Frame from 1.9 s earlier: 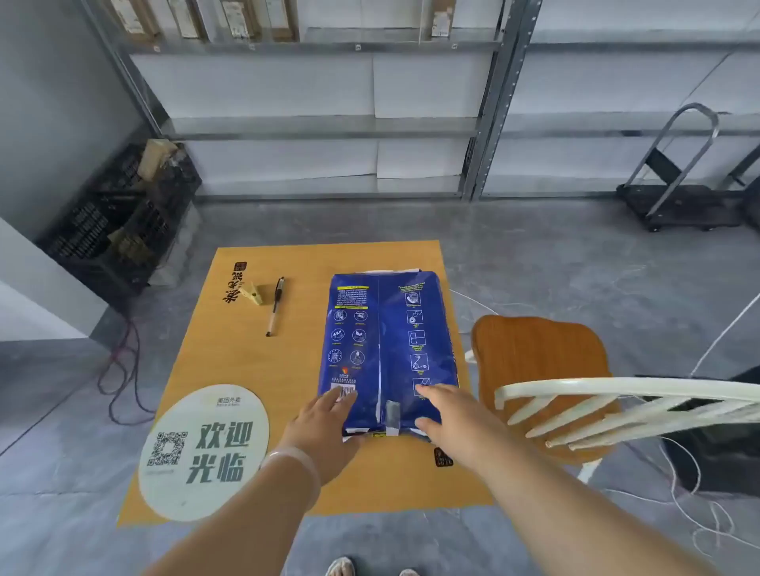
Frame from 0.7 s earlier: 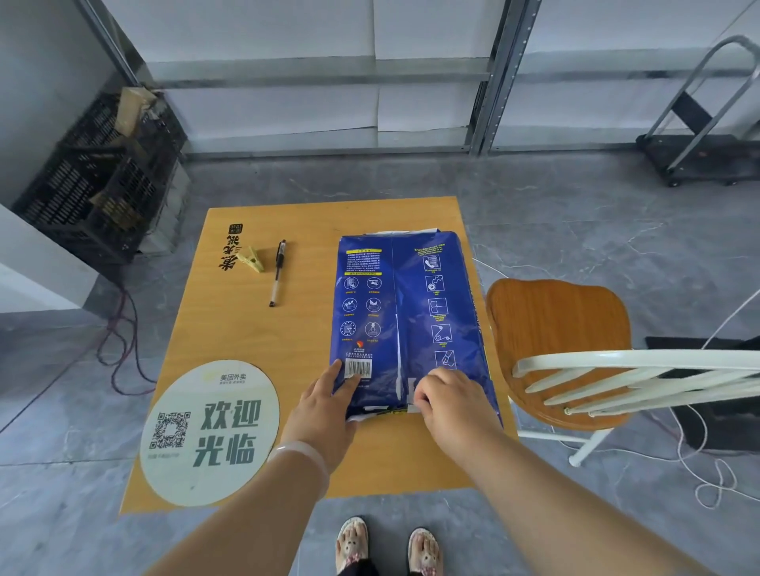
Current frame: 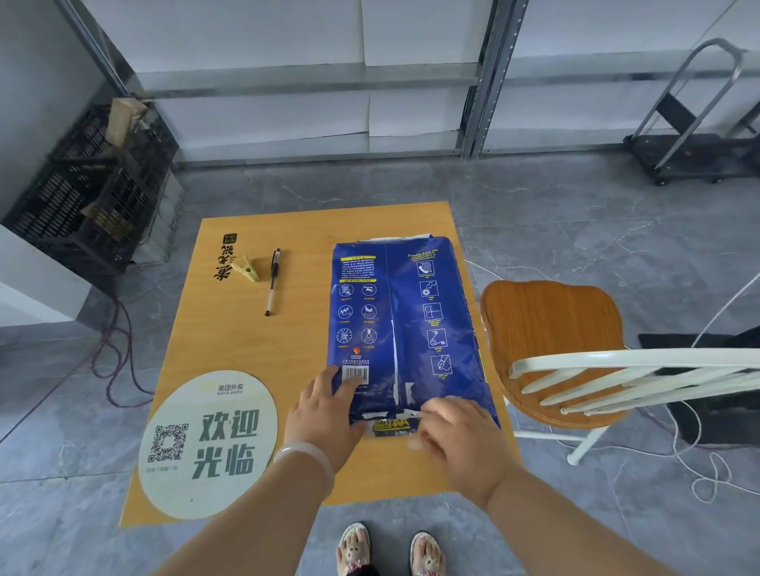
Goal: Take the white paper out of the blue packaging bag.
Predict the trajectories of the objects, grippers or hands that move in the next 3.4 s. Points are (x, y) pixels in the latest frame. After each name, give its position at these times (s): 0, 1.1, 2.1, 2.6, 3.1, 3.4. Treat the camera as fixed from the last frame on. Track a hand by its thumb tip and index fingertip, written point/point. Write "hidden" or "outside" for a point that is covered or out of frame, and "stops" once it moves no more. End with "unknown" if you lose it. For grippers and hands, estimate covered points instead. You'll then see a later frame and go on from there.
left hand: (370, 414)/(356, 370) (339, 372)/(338, 386) (322, 374)/(326, 342) (314, 397)/(305, 348) (309, 408)/(308, 416) (307, 412)/(306, 420)
right hand: (420, 446)/(421, 444) (473, 357)/(479, 367) (481, 381)/(491, 338) (497, 376)/(502, 373) (497, 382)/(507, 386) (499, 383)/(509, 389)

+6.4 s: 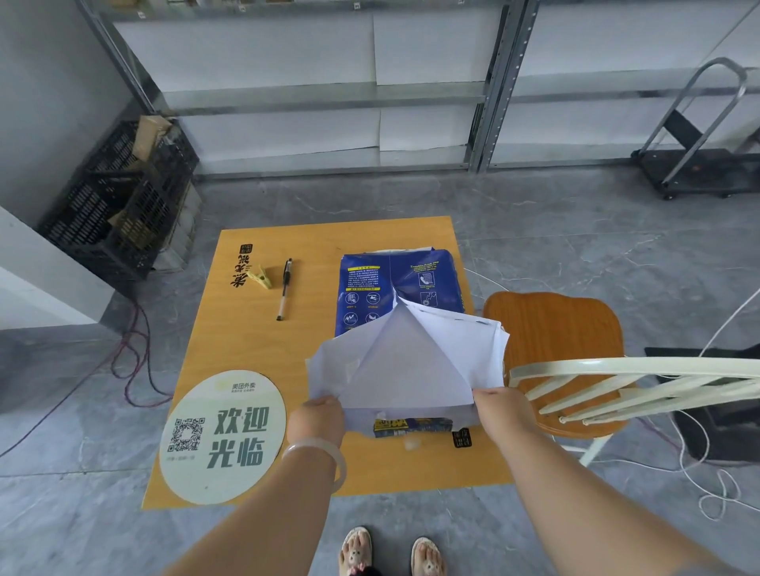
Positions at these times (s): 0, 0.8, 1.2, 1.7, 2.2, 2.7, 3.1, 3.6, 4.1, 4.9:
stack of white paper: (406, 369) (406, 368) (405, 367) (405, 375) (405, 375) (405, 374) (407, 374) (407, 383) (408, 380) (410, 400)
left hand: (327, 397)/(336, 406) (336, 403)/(341, 398) (339, 404)/(332, 396) (339, 417)/(341, 408) (340, 415)/(340, 406) (340, 412)/(341, 407) (344, 412)/(344, 409) (348, 419)/(348, 414) (348, 425)/(355, 411) (352, 452)/(359, 442)
right hand: (481, 393)/(474, 410) (477, 395)/(468, 405) (467, 397)/(468, 390) (475, 415)/(468, 409) (472, 407)/(468, 406) (468, 411)/(471, 411) (467, 406)/(470, 405) (472, 416)/(474, 413) (473, 415)/(470, 415) (471, 436)/(465, 430)

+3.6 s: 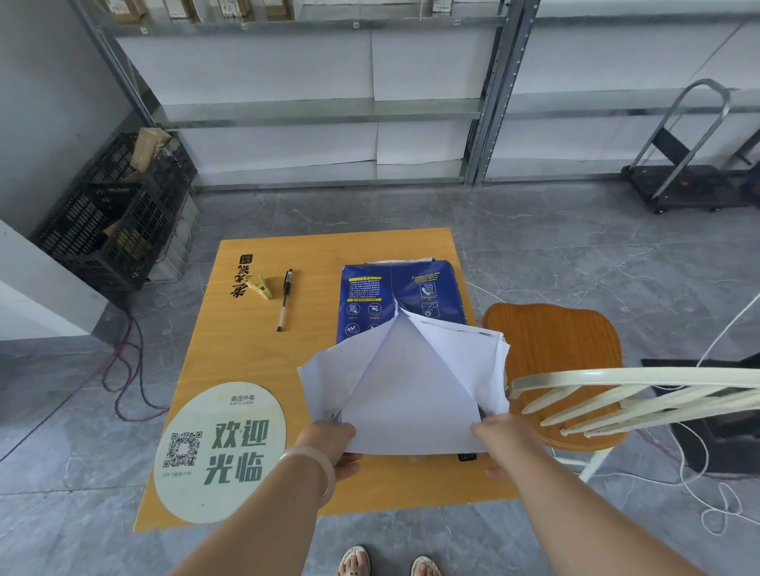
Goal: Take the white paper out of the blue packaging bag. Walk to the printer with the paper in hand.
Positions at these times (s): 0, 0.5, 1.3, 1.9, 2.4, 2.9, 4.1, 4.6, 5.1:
stack of white paper: (410, 394) (411, 392) (414, 412) (413, 415) (414, 431) (423, 455) outside hidden hidden
left hand: (351, 432)/(350, 427) (351, 438)/(358, 424) (355, 467)/(362, 455) (360, 436)/(360, 433) (353, 431)/(358, 444) (354, 476)/(363, 487) outside unknown
right hand: (477, 428)/(478, 425) (477, 427)/(475, 427) (477, 449)/(470, 443) (468, 437)/(465, 440) (474, 427)/(468, 438) (493, 465)/(499, 488) outside outside unknown

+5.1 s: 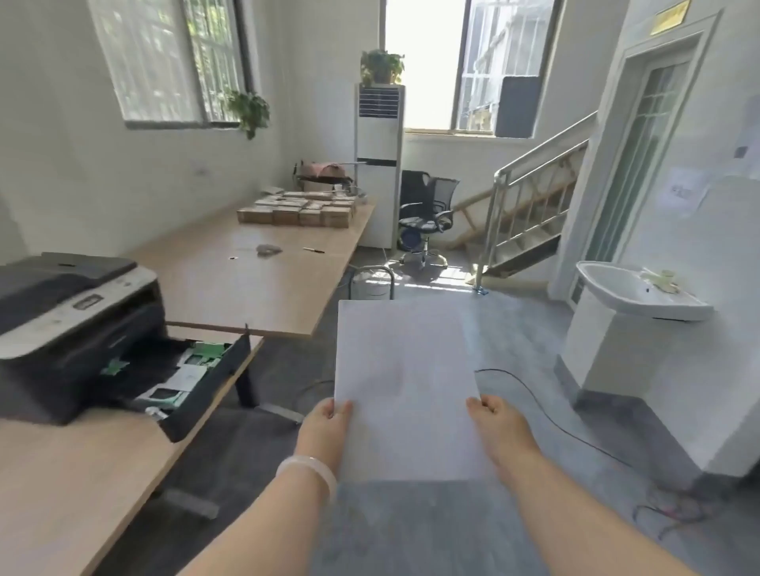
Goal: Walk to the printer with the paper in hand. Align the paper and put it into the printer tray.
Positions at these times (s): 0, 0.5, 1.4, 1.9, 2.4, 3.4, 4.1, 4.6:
stack of white paper: (407, 390) (238, 371) (44, 406) outside outside outside outside outside
left hand: (349, 402)/(356, 410) (178, 400)/(191, 408) outside/(2, 468) outside outside outside outside outside
right hand: (470, 402)/(471, 419) (299, 367)/(292, 375) (117, 373)/(115, 385) outside outside (12, 447)/(2, 441) outside outside

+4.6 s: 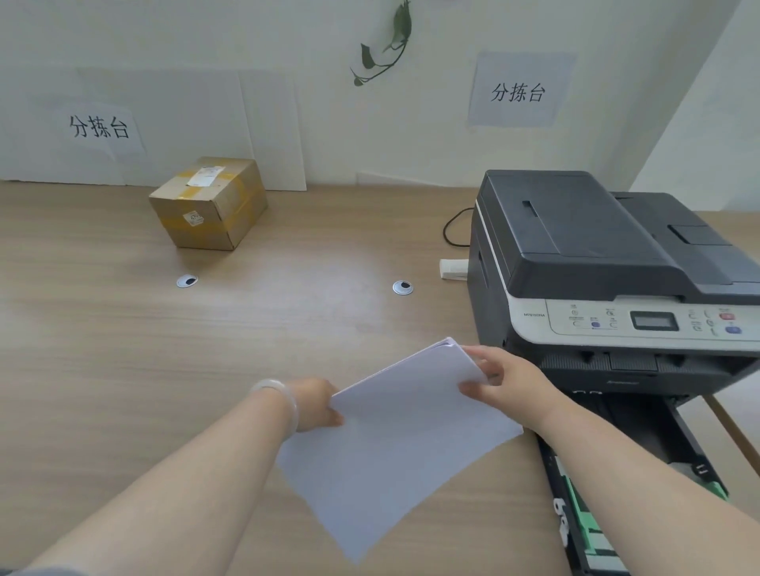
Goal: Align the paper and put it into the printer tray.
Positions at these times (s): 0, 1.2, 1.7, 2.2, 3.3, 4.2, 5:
stack of white paper: (398, 442) (418, 402) (415, 400) (410, 422) (404, 364) (428, 393) (432, 448)
left hand: (340, 416)/(343, 414) (359, 400)/(354, 393) (350, 394)/(351, 400) (330, 399)/(335, 410) (359, 366)/(367, 359) (390, 407)/(392, 407) (394, 450)/(394, 446)
right hand: (463, 388)/(455, 361) (484, 431)/(483, 431) (478, 431)/(473, 430) (478, 423)/(472, 417) (464, 402)/(461, 389) (460, 429)/(454, 432) (485, 429)/(476, 420)

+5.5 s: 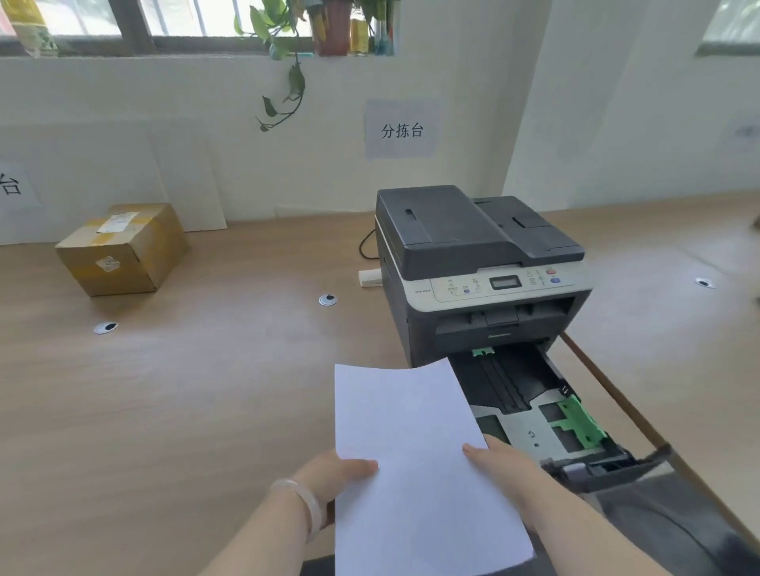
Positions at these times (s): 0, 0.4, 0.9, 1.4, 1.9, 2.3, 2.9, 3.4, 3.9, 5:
stack of white paper: (418, 469) (504, 469) (579, 432) (558, 416) (545, 409) (546, 411) (538, 404) (530, 400) stops
left hand: (378, 471)/(382, 465) (467, 472)/(467, 470) (548, 434)/(544, 442) (527, 446)/(530, 446) (515, 442)/(519, 438) (517, 441)/(514, 441) (515, 437)/(507, 438) (510, 446)/(500, 447) (502, 452)/(488, 441) (499, 452)/(499, 448)
right hand: (464, 448)/(456, 446) (563, 474)/(547, 474) (627, 425)/(618, 426) (601, 410)/(597, 412) (588, 407)/(577, 408) (587, 401)/(577, 407) (614, 431)/(601, 433) (602, 423)/(589, 419) (604, 425)/(591, 415) (604, 426)/(580, 423)

